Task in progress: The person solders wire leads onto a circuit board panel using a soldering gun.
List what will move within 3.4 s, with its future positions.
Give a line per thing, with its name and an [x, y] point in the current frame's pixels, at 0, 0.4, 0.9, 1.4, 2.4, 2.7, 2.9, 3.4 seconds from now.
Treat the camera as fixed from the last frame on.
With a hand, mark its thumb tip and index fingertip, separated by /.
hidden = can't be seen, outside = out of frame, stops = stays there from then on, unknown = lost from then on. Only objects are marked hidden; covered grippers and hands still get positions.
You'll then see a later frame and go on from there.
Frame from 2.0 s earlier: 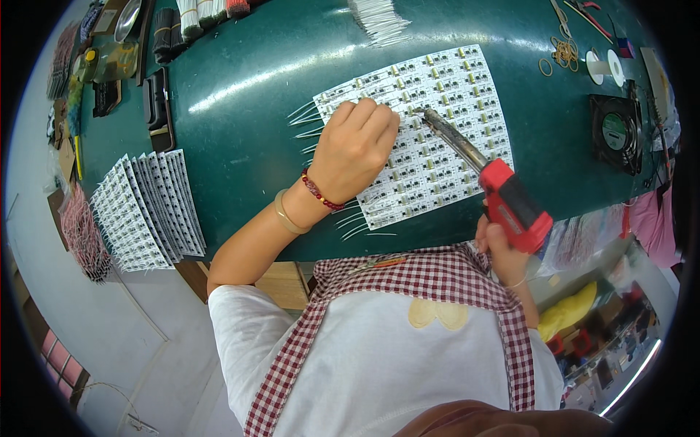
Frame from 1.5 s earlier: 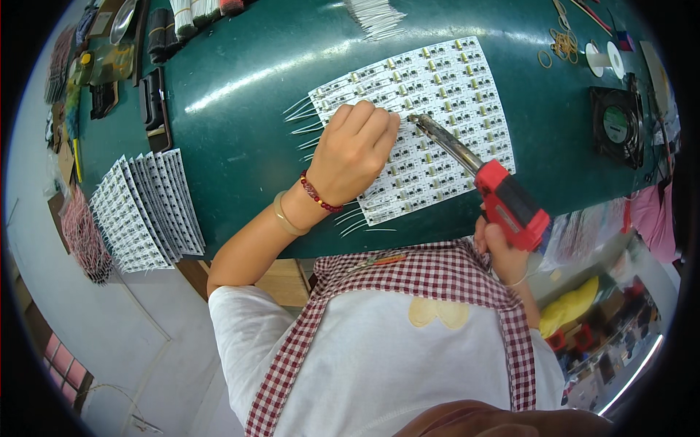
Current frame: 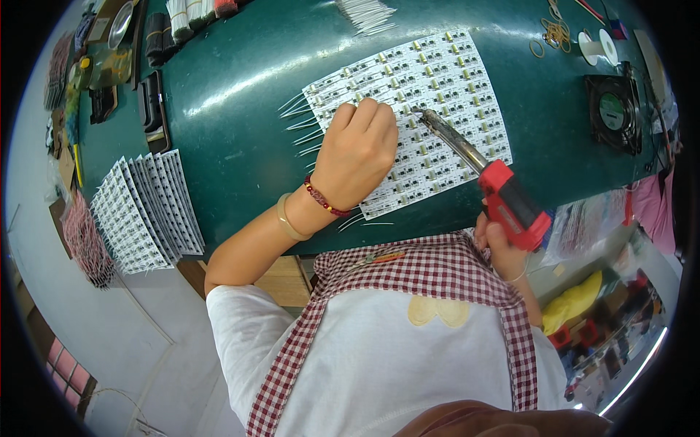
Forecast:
red soldering gun: [504, 194] [498, 194] [505, 200] [498, 200] [502, 208] [502, 208] [496, 209] [502, 213]
left hand: [381, 135]/[390, 116] [381, 139]/[394, 119] [381, 138]/[392, 120] [382, 140]/[397, 124] [381, 142]/[392, 132] stops
right hand: [482, 226]/[481, 199] [478, 225]/[476, 200] [484, 230]/[483, 199] [476, 230]/[474, 218] [478, 240]/[479, 213] [481, 240]/[483, 208] [473, 236]/[472, 227] [476, 239]/[476, 228]

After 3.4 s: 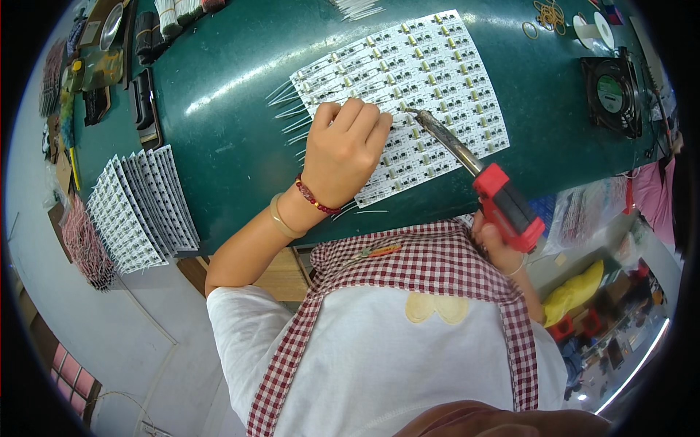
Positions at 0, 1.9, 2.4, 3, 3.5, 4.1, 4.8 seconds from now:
red soldering gun: [500, 198] [491, 206] [500, 210] [490, 206] [489, 205] [496, 211] [499, 214]
left hand: [374, 132]/[383, 118] [378, 144]/[396, 131] [378, 143]/[393, 131] [376, 145]/[393, 130] [376, 145]/[394, 130] [378, 147]/[397, 134] [379, 145]/[396, 136]
right hand: [474, 225]/[474, 213] [470, 232]/[469, 223] [477, 236]/[475, 225] [470, 229]/[470, 219] [468, 230]/[468, 218] [474, 237]/[472, 224] [476, 240]/[474, 230]

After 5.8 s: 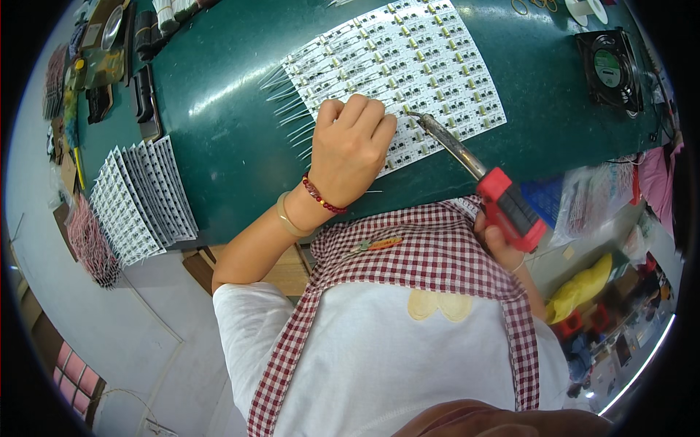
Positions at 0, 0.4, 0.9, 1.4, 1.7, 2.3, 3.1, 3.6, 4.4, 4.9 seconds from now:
red soldering gun: [503, 201] [532, 188] [511, 188] [493, 193] [498, 194] [549, 155] [563, 126] [580, 136] [520, 93] [524, 132]
small bunch of white wire leads: hidden hidden hidden hidden hidden hidden [356, 11] outside [460, 132] [395, 127]
left hand: [381, 128]/[393, 120] [363, 198]/[365, 192] [388, 141]/[389, 137] [382, 130]/[386, 126] [384, 127]/[385, 123] [360, 76]/[358, 68] [349, 10]/[346, 8] [333, 5]/outside [442, 132]/[451, 128] [382, 130]/[393, 121]
right hand: [479, 227]/[477, 215] [516, 218]/[507, 176] [496, 219]/[489, 191] [471, 219]/[471, 208] [474, 221]/[474, 206] [529, 179]/[522, 148] [549, 150]/[539, 118] [564, 156]/[553, 126] [486, 125]/[488, 99] [498, 158]/[495, 128]

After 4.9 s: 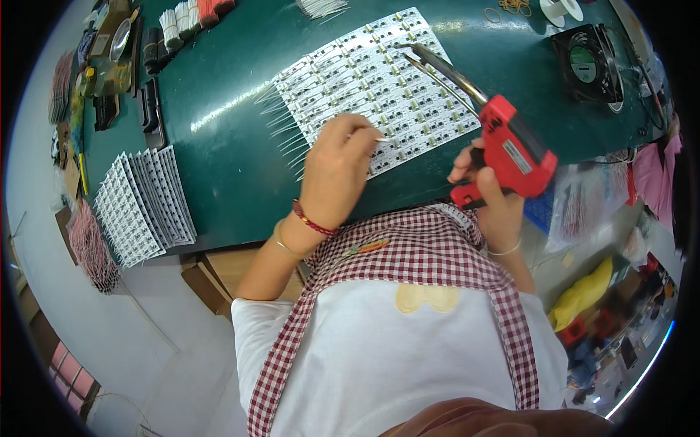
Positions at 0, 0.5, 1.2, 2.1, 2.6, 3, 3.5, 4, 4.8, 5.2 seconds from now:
red soldering gun: [504, 140] [493, 190] [493, 208] [492, 209] [483, 212] [487, 214] [485, 216] [488, 218] [483, 221] [494, 224]
small bunch of white wire leads: [382, 140] [381, 137] [384, 141] [384, 142] [388, 144] [387, 144] [388, 148] [388, 147] [392, 154] [393, 158]
left hand: [370, 143]/[380, 134] [364, 159]/[375, 142] [369, 158]/[373, 143] [368, 160]/[375, 144] [371, 163]/[379, 146] [371, 163]/[377, 147] [372, 167]/[379, 150] [373, 165]/[386, 146] [378, 169]/[389, 153] [378, 172]/[389, 155]
right hand: [479, 165]/[477, 137] [479, 215]/[472, 197] [463, 234]/[466, 225] [464, 232]/[465, 221] [461, 236]/[462, 223] [462, 236]/[464, 222] [463, 240]/[465, 226] [464, 240]/[466, 227] [462, 242]/[465, 230] [469, 245]/[470, 234]

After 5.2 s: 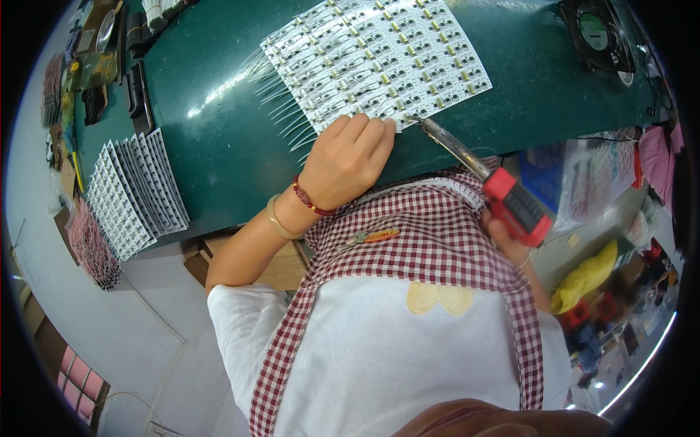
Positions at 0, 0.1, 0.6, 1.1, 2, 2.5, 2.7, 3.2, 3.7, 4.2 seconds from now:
red soldering gun: [509, 199] [506, 199] [501, 200] [544, 168] [509, 93] [468, 29] [444, 32] [448, 41] [463, 40] [447, 46]
white circuit board panel: [377, 56] [377, 56] [377, 56] [377, 56] [341, 71] [342, 85] stops
small bunch of white wire leads: [397, 125] [400, 127] [398, 127] [384, 130] [352, 107] [325, 16] stops
left hand: [380, 141]/[392, 122] [382, 144]/[396, 124] [381, 148]/[395, 124] [366, 141]/[378, 128] [335, 105]/[341, 99] [309, 30]/[318, 20] [311, 29]/[317, 19] [309, 32]/[311, 21] [308, 33]/[315, 20] [309, 34]/[317, 21]
right hand: [483, 222]/[483, 210] [482, 222]/[483, 209] [477, 223]/[480, 210] [532, 194]/[518, 162] [513, 118]/[478, 98] [462, 63]/[456, 53] [431, 73]/[439, 72] [437, 78]/[444, 86] [447, 79]/[444, 63] [431, 88]/[439, 82]

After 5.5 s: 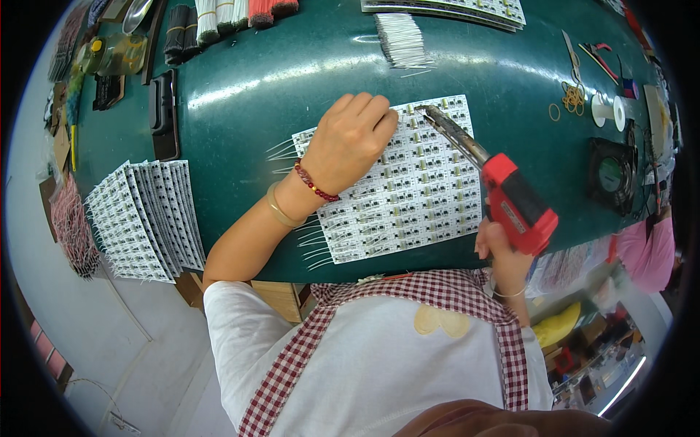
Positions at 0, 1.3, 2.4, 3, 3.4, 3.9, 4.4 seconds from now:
red soldering gun: [510, 193] [509, 193] [498, 199] [506, 205] [492, 205] [491, 205] [536, 204]
small bunch of white wire leads: [399, 114] [400, 116] [401, 122] [401, 129] [404, 131] hidden hidden
left hand: [381, 124]/[393, 117] [379, 125]/[391, 118] [380, 131]/[391, 123] [379, 139]/[394, 131] [381, 141]/[398, 133] [386, 140]/[395, 134] [364, 147]/[362, 147]
right hand: [483, 223]/[483, 213] [486, 222]/[486, 200] [474, 233]/[476, 231] [484, 233]/[483, 211] [469, 236]/[473, 227] [466, 238]/[481, 224] [519, 234]/[500, 235]

